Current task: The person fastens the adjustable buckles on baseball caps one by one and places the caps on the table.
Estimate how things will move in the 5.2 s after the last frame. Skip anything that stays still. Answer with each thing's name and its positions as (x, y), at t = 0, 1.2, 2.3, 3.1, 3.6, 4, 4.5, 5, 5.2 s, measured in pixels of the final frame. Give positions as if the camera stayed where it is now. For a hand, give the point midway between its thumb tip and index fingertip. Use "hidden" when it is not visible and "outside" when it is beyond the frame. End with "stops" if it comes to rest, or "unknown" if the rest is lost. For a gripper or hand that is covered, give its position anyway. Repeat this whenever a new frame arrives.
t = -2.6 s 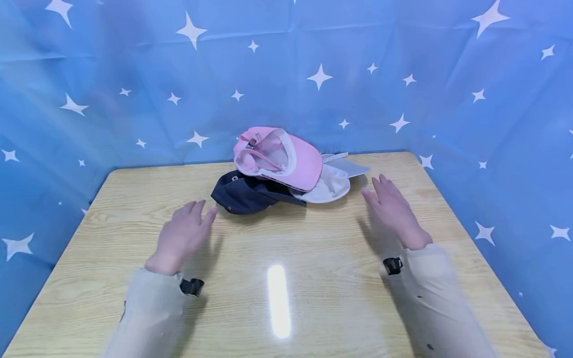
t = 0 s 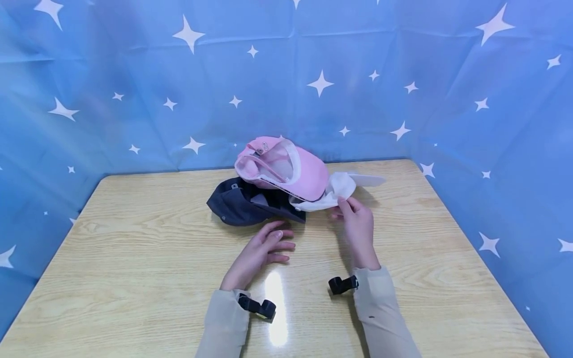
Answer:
white baseball cap: (338, 189) (344, 194) (310, 202) (294, 204) (291, 206) (290, 209) (289, 205) (275, 192) (272, 189)
left hand: (288, 228) (285, 224) (285, 223) (266, 215) (265, 215) (276, 227) (274, 228) (265, 218) (261, 214)
right hand: (344, 198) (364, 191) (326, 201) (308, 207) (320, 204) (321, 200) (327, 200) (294, 226) (291, 222)

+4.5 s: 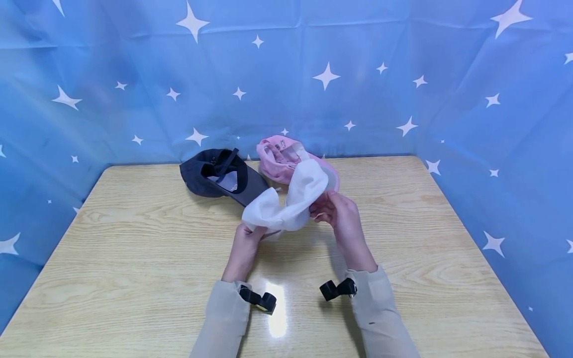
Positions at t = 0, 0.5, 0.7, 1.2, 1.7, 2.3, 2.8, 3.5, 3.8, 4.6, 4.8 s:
white baseball cap: (292, 201) (278, 187) (275, 184) (268, 188) (271, 192) (272, 211) (282, 222) (292, 221) (293, 216) (291, 208) (290, 206)
left hand: (276, 223) (268, 213) (264, 209) (274, 219) (266, 220) (236, 206) (241, 209) (266, 214) (269, 215) (252, 206) (249, 205)
right hand: (330, 197) (297, 221) (293, 217) (304, 203) (321, 199) (325, 200) (325, 201) (333, 200) (343, 194) stops

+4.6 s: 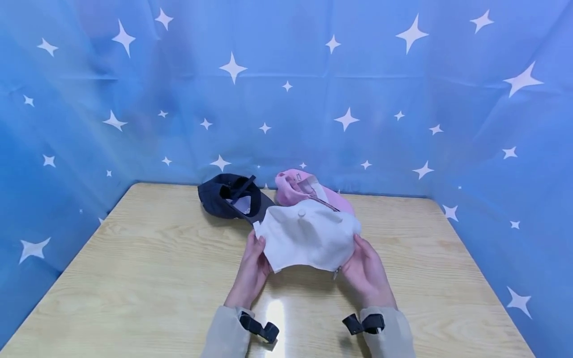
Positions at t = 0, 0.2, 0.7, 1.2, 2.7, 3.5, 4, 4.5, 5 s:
white baseball cap: (306, 236) (305, 233) (310, 231) (312, 231) (296, 230) (297, 228) (297, 223) stops
left hand: (269, 230) (266, 229) (266, 235) (286, 249) (271, 241) (268, 243) (284, 240) (310, 261) (325, 286)
right hand: (357, 231) (360, 230) (359, 227) (359, 225) (334, 249) (327, 250) (332, 243) stops

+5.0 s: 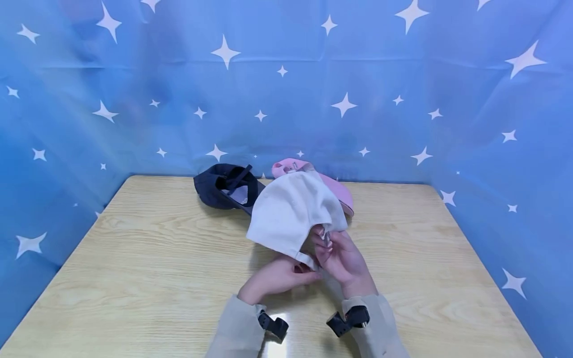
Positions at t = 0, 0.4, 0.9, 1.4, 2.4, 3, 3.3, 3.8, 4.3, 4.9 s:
white baseball cap: (294, 213) (290, 222) (291, 220) (290, 214) (292, 202) (289, 207) (288, 204) (288, 202) (287, 203) (284, 205)
left hand: (324, 274) (316, 270) (315, 276) (315, 269) (300, 243) (301, 242) (303, 241) (301, 237) stops
right hand: (333, 229) (342, 232) (342, 229) (338, 228) (330, 229) (323, 234) (322, 230) (320, 226) stops

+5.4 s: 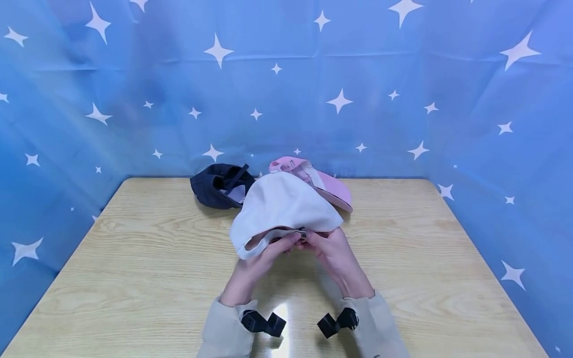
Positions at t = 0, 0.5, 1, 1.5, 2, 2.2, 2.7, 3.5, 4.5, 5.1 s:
white baseball cap: (283, 208) (284, 209) (290, 199) (288, 199) (288, 200) (288, 200) (288, 201) (286, 203) (291, 199) (291, 199)

